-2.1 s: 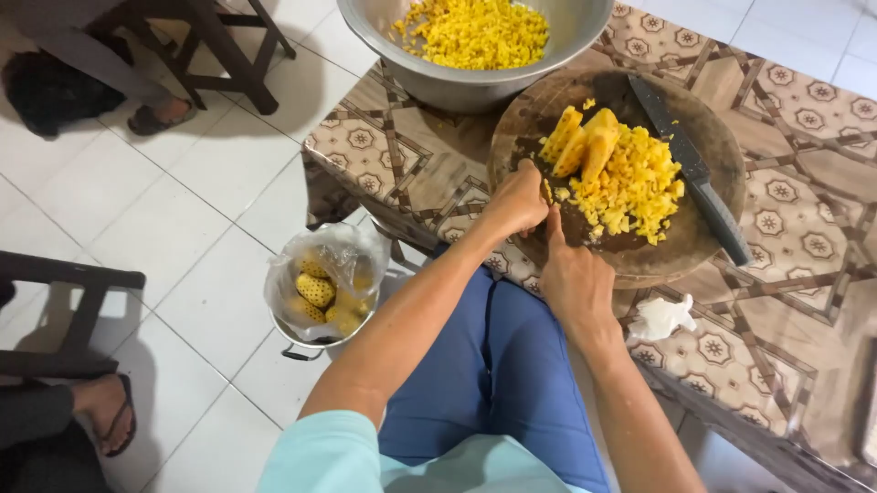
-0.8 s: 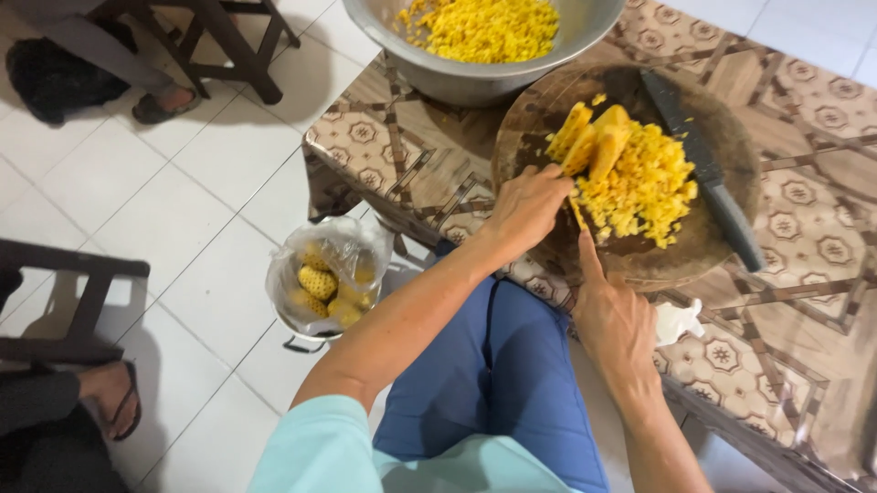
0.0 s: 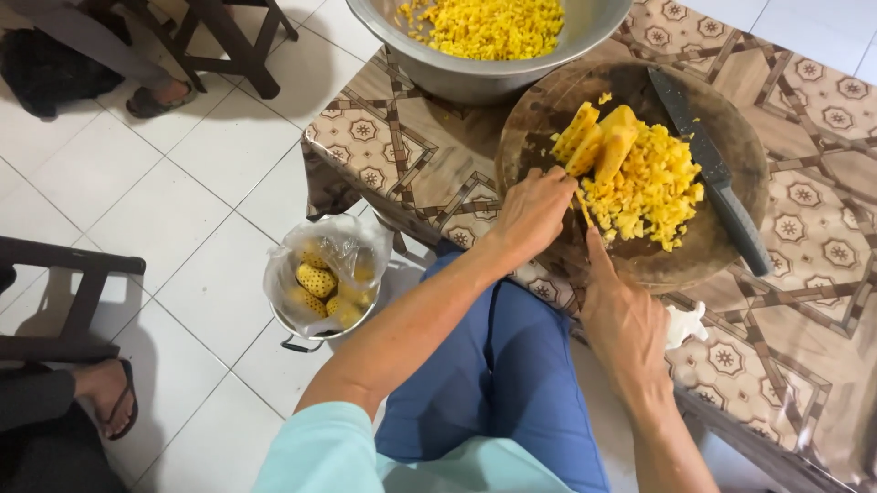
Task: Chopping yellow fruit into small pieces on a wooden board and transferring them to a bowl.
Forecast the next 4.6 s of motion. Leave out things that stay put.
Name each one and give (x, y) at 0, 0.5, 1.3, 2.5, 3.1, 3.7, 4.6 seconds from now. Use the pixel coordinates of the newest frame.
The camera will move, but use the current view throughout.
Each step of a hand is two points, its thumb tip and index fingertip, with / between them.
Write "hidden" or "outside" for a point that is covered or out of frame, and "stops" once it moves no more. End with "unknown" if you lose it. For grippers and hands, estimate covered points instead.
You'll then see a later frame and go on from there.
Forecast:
small paring knife: (588, 220) (587, 215) (578, 219) (567, 214) (579, 217) (596, 199) (596, 233)
pineapple piece cut into thin strips: (578, 204) (576, 198) (569, 206) (561, 206) (561, 228) (583, 226) (581, 207)
left hand: (553, 216)/(564, 199) (542, 219)/(559, 192) (544, 216)/(559, 187) (535, 216)/(549, 191) (532, 212)/(551, 193) (570, 237)/(572, 231) (567, 221)/(575, 211)
right hand: (608, 281)/(594, 232) (605, 273)/(592, 227) (591, 273)/(582, 227) (579, 277)/(569, 226) (594, 277)/(583, 229) (619, 261)/(612, 213) (607, 292)/(600, 249)

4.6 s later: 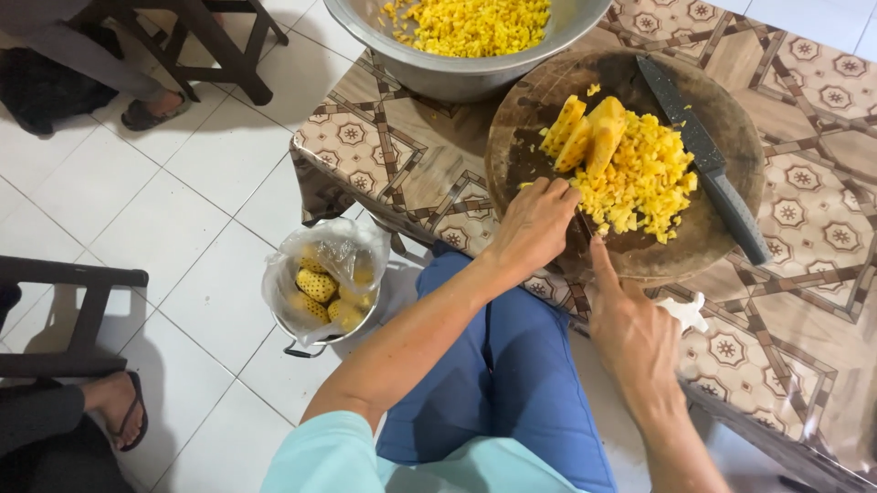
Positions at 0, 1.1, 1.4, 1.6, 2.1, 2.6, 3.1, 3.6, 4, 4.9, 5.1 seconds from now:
small paring knife: (589, 230) (591, 224) (584, 222) (591, 224) (582, 222) (586, 228) (575, 228) (573, 232) (568, 236) (574, 221) (574, 218)
pineapple piece cut into thin strips: (575, 203) (579, 192) hidden hidden hidden hidden hidden (565, 208) (564, 205) (543, 183) (545, 191)
left hand: (562, 218)/(569, 208) (562, 210)/(571, 205) (563, 209)/(571, 205) (562, 208)/(569, 204) (558, 214)/(565, 204) (547, 217)/(556, 208) (542, 222)/(552, 203) (534, 219)/(542, 209) (534, 214)/(540, 204) (534, 199)/(537, 194) (535, 205)/(535, 205)
right hand: (603, 290)/(595, 246) (612, 281)/(603, 237) (603, 289)/(586, 227) (617, 290)/(602, 229) (596, 290)/(584, 228) (607, 287)/(594, 234) (593, 296)/(580, 236) (596, 291)/(583, 240) (591, 294)/(579, 247) (596, 292)/(587, 243) (597, 283)/(589, 234)

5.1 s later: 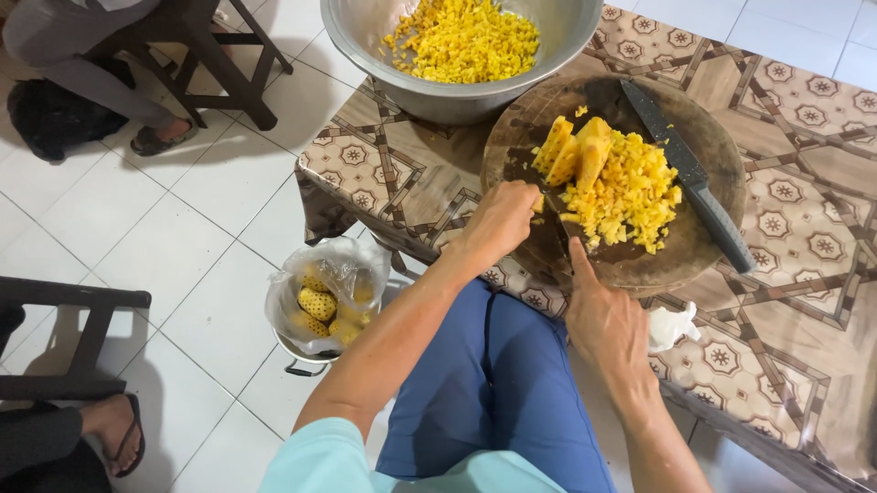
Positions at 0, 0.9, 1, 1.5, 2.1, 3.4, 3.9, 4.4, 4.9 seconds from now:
small paring knife: (563, 229) (561, 220) (559, 226) (558, 215) (565, 233) (584, 234) (561, 221) (552, 217) (551, 215)
left hand: (528, 219)/(528, 219) (534, 217)/(535, 217) (532, 216)/(534, 217) (531, 215)/(531, 221) (545, 222)/(538, 214) (527, 214)/(528, 204) (531, 218)/(534, 213) (530, 224)/(536, 207) (523, 215)/(531, 212)
right hand: (587, 290)/(578, 244) (584, 279)/(574, 232) (583, 280)/(571, 236) (584, 269)/(565, 223) (578, 283)/(571, 239) (606, 302)/(593, 253) (582, 283)/(567, 231) (572, 279)/(556, 228) (571, 272)/(556, 220)

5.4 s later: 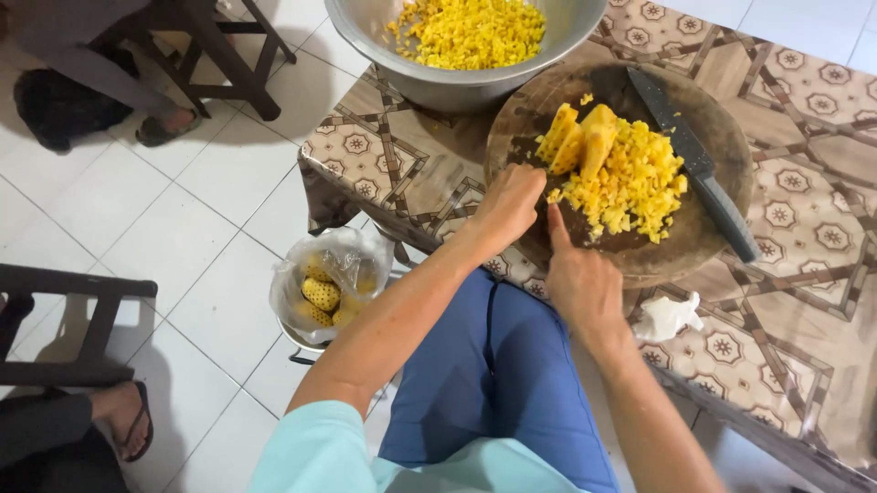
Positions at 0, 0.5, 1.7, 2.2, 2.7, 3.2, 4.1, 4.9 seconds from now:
small paring knife: (550, 201) (550, 207) (583, 225) (599, 223) (607, 209) (595, 229) (561, 210) (558, 211)
thick peeled pineapple wedge: (598, 148) (598, 148) (602, 140) (605, 133) (573, 146) (547, 204) (553, 203) (561, 202)
left hand: (520, 206)/(531, 194) (526, 214)/(532, 192) (600, 168)/(597, 139) (599, 154)/(597, 123) (560, 162)/(574, 140) (548, 229)/(554, 220) (549, 244)/(530, 196) (544, 231)/(538, 194)
right hand: (566, 259)/(553, 213) (560, 254)/(552, 214) (598, 278)/(586, 229) (617, 273)/(606, 230) (634, 270)/(627, 229) (622, 276)/(611, 239) (598, 264)/(578, 224) (574, 267)/(561, 216)

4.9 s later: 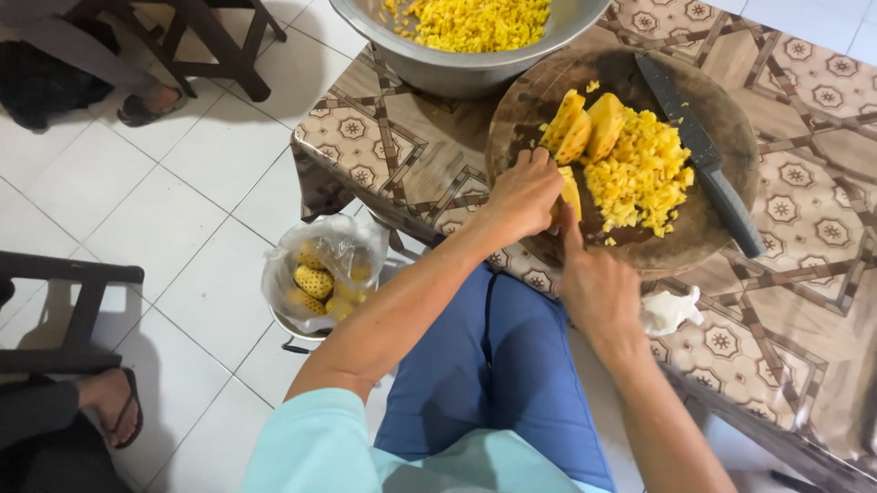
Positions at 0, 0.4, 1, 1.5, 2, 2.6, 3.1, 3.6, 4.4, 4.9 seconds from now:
left hand: (546, 224)/(541, 186) (539, 220)/(539, 188) (534, 217)/(541, 189) (551, 231)/(537, 197) (552, 233)/(540, 191) (542, 219)/(545, 175) (543, 220)/(543, 161) (550, 224)/(535, 160) (532, 194)/(544, 169) (540, 201)/(548, 182)
right hand: (580, 263)/(567, 210) (582, 267)/(570, 210) (585, 270)/(574, 213) (600, 265)/(578, 225) (588, 266)/(570, 223) (581, 277)/(563, 214) (575, 258)/(569, 220) (591, 258)/(580, 215) (582, 248)/(566, 215) (584, 254)/(568, 215)

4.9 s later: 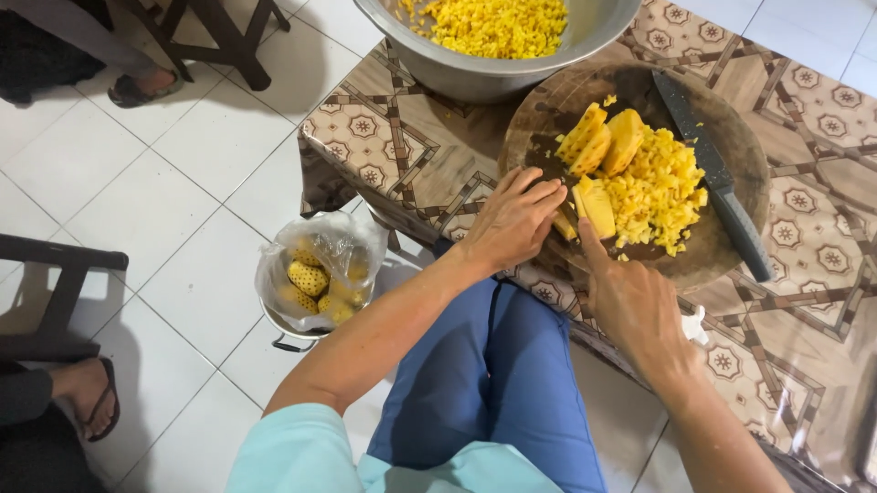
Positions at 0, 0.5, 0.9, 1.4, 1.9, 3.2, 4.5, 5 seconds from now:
thick peeled pineapple wedge: (573, 215) (574, 209) (576, 213) (574, 214) (569, 209) (577, 207) (592, 201) (595, 202)
left hand: (556, 213)/(564, 194) (566, 222)/(560, 190) (559, 217)/(551, 222) (557, 216)/(550, 221) (549, 206)/(545, 210) (537, 215)/(548, 204) (540, 226)/(557, 198) (548, 231)/(555, 228)
right hand: (604, 271)/(588, 230) (588, 282)/(576, 228) (598, 287)/(579, 230) (602, 292)/(591, 243) (601, 270)/(583, 227) (595, 284)/(574, 225) (612, 269)/(605, 219) (612, 276)/(599, 228)

